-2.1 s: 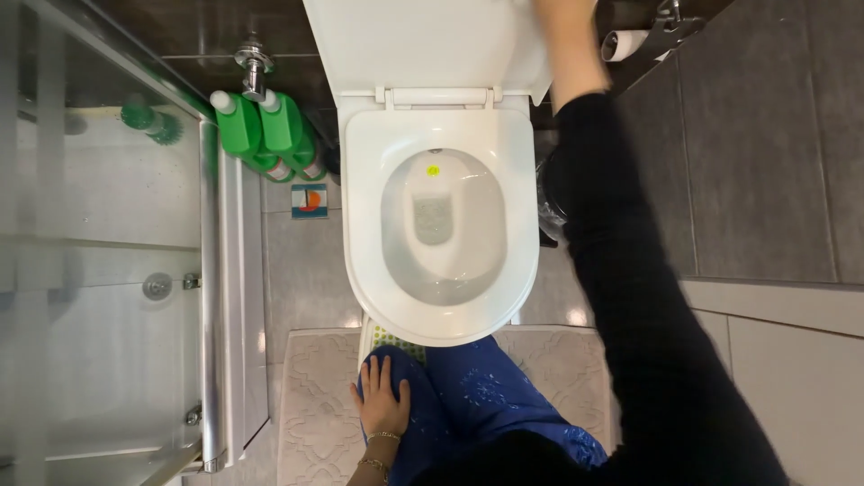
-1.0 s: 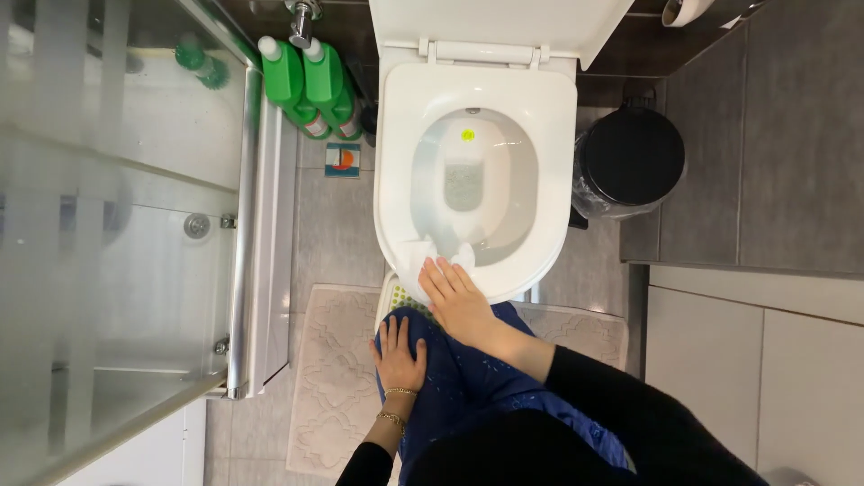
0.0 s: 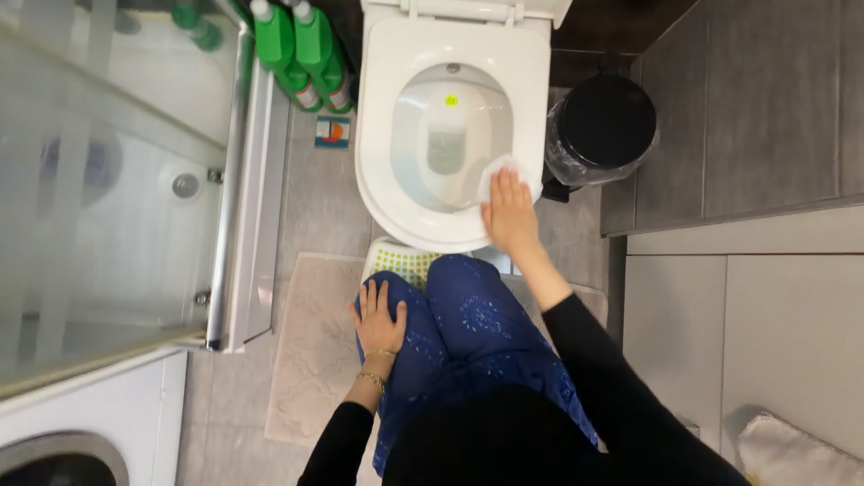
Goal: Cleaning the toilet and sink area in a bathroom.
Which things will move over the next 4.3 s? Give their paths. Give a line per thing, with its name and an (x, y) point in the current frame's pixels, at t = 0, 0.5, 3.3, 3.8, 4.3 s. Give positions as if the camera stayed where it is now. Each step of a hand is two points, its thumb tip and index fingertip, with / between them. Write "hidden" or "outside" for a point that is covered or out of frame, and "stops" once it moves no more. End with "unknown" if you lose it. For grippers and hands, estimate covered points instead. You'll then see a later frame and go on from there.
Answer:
white cleaning wipe: (497, 175) (353, 130) outside outside outside
white toilet seat: (454, 132) (454, 132) outside outside outside
left hand: (401, 303)/(383, 282) (407, 299)/(386, 281) (389, 288)/(375, 271) (394, 290)/(379, 273) (398, 290)/(384, 273)
right hand: (485, 203)/(496, 172) (358, 157)/(347, 116) outside outside outside

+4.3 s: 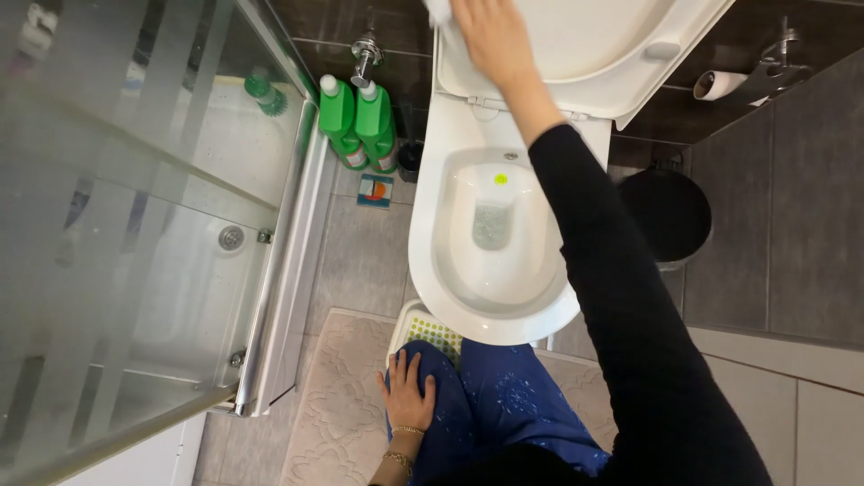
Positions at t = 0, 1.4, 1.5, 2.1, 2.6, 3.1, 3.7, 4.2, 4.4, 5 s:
white cleaning wipe: (439, 12) (396, 153) (395, 207) (382, 255) (503, 148) (548, 256) (394, 266) (578, 268) (620, 258) (567, 268)
left hand: (429, 376)/(415, 354) (428, 374)/(414, 354) (427, 373)/(414, 352) (424, 377)/(410, 354) (419, 383)/(407, 360) (416, 380)/(404, 358) (412, 380)/(401, 360) stops
right hand: (471, 25)/outside (406, 165)/(396, 152) (407, 226)/(397, 218) (397, 280)/(377, 255) (518, 169)/(498, 138) (562, 282)/(552, 253) (422, 297)/(396, 275) (570, 289)/(555, 262) (638, 271)/(637, 262) (554, 280)/(569, 263)

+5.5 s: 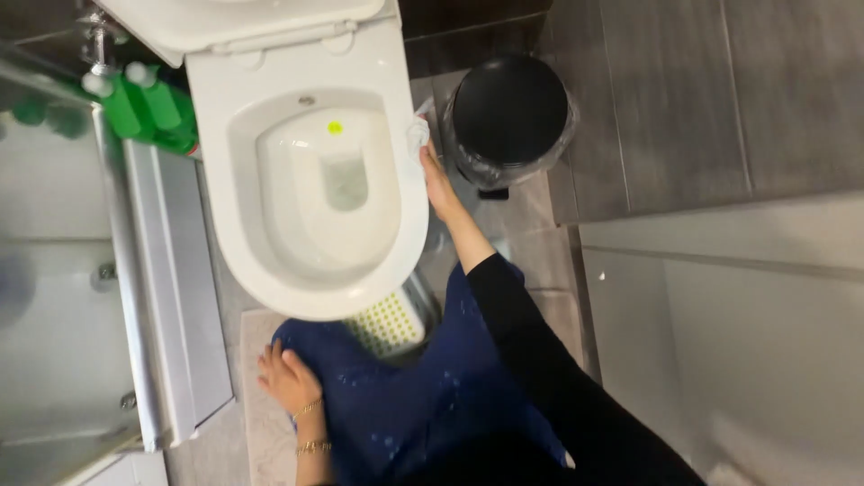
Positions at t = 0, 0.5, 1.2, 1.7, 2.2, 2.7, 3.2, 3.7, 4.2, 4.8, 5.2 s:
white cleaning wipe: (419, 135) hidden hidden (416, 88) (405, 97) (410, 165) (408, 188) (418, 237) (446, 167) (448, 228) (372, 280)
left hand: (286, 353)/(275, 340) (288, 345)/(277, 336) (295, 342)/(286, 333) (295, 344)/(285, 337) (294, 349)/(286, 341) (293, 355)/(284, 345) (289, 350)/(279, 341) (291, 361)/(282, 347) (289, 446)/(280, 425) (334, 383)/(328, 372) (335, 338)/(329, 329)
right hand: (423, 146)/(421, 128) (394, 93)/(382, 80) (392, 58)/(392, 39) (425, 91)/(423, 82) (423, 100)/(420, 86) (414, 164)/(404, 167) (412, 192)/(399, 188) (410, 228)/(390, 224) (441, 183)/(431, 169) (438, 216)/(414, 205) (413, 251)/(390, 245)

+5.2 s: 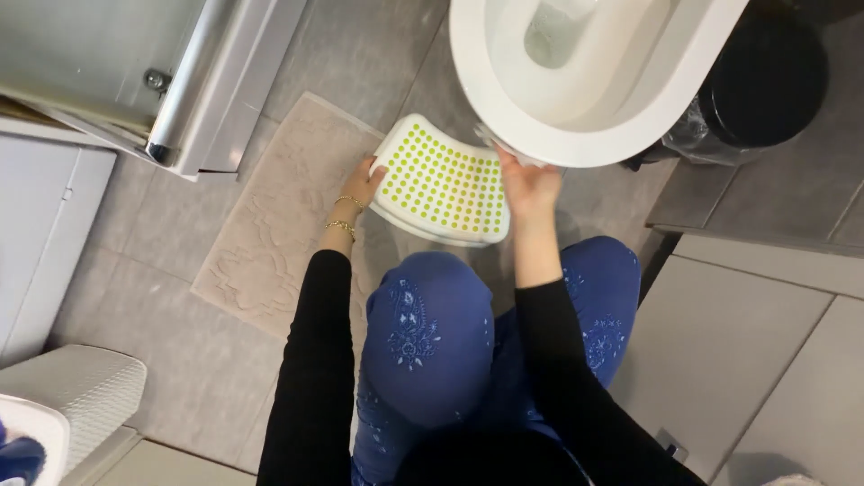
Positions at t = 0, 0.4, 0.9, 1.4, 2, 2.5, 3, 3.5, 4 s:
white cleaning wipe: (491, 140) (574, 166) (558, 155) (465, 89) (539, 142) (450, 86) (433, 128) (494, 34) hidden
white step stool with green dots: (443, 182) (431, 215) (224, 300) (265, 287) stops
left hand: (385, 169)/(377, 161) (372, 226)/(371, 225) (201, 367)/(212, 354) (223, 388)/(234, 376) (256, 382)/(256, 370) (275, 342)/(271, 334) (393, 141)/(404, 132) (489, 57)/(499, 62) outside
right hand: (557, 145)/(538, 124) (606, 145)/(591, 118) (591, 133)/(573, 111) (485, 129)/(461, 107) (568, 137)/(552, 127) (496, 124)/(496, 114) (454, 137)/(457, 120) (494, 61)/(486, 38) (493, 65)/(487, 56)

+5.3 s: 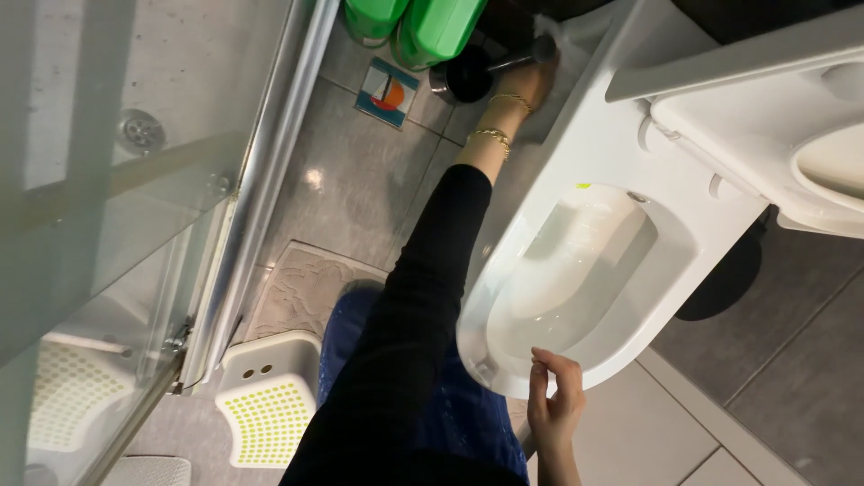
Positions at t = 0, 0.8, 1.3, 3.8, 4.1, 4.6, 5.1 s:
white cleaning wipe: (556, 43) (516, 138) (498, 182) outside (411, 421) (384, 368) (471, 275)
left hand: (548, 67)/(547, 59) (514, 177)/(512, 154) (491, 224)/(492, 194) outside (382, 438)/(400, 412) (393, 370)/(379, 366) (463, 269)/(462, 256)
right hand: (540, 363)/(538, 354) (539, 372)/(536, 363) (545, 388)/(543, 383) outside outside outside/(501, 480) outside

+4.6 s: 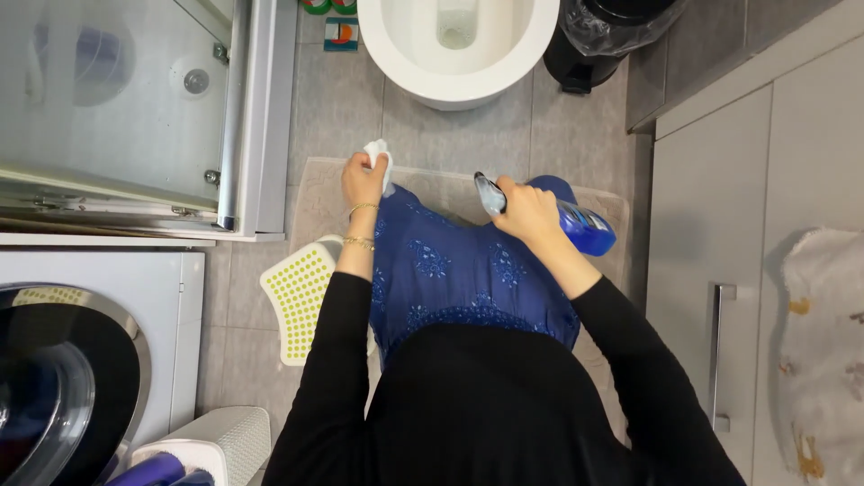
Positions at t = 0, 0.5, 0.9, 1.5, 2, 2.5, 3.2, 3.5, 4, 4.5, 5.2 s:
white cleaning wipe: (379, 159) (462, 136) (432, 144) (507, 123) hidden hidden hidden (408, 119) (399, 108) (389, 96) (439, 119)
blue spray bottle: (570, 223) (614, 231) (621, 212) (609, 206) (626, 205) (596, 191) (554, 189) stops
left hand: (385, 157)/(377, 162) (450, 131)/(445, 124) (437, 134)/(441, 129) (488, 118)/(501, 108) (387, 90)/(400, 86) (462, 125)/(474, 113) (470, 128)/(482, 116) (406, 124)/(422, 119) (479, 124)/(488, 113) (392, 99)/(391, 97) (440, 108)/(452, 97)
right hand: (496, 200)/(503, 187) (619, 219)/(627, 201) (660, 214)/(663, 199) (660, 209)/(665, 195) (680, 212)/(691, 201) (649, 203)/(669, 188) (619, 267)/(629, 265) (617, 266)/(631, 257) (616, 255)/(629, 244) (608, 252)/(620, 240) (582, 251)/(596, 237)

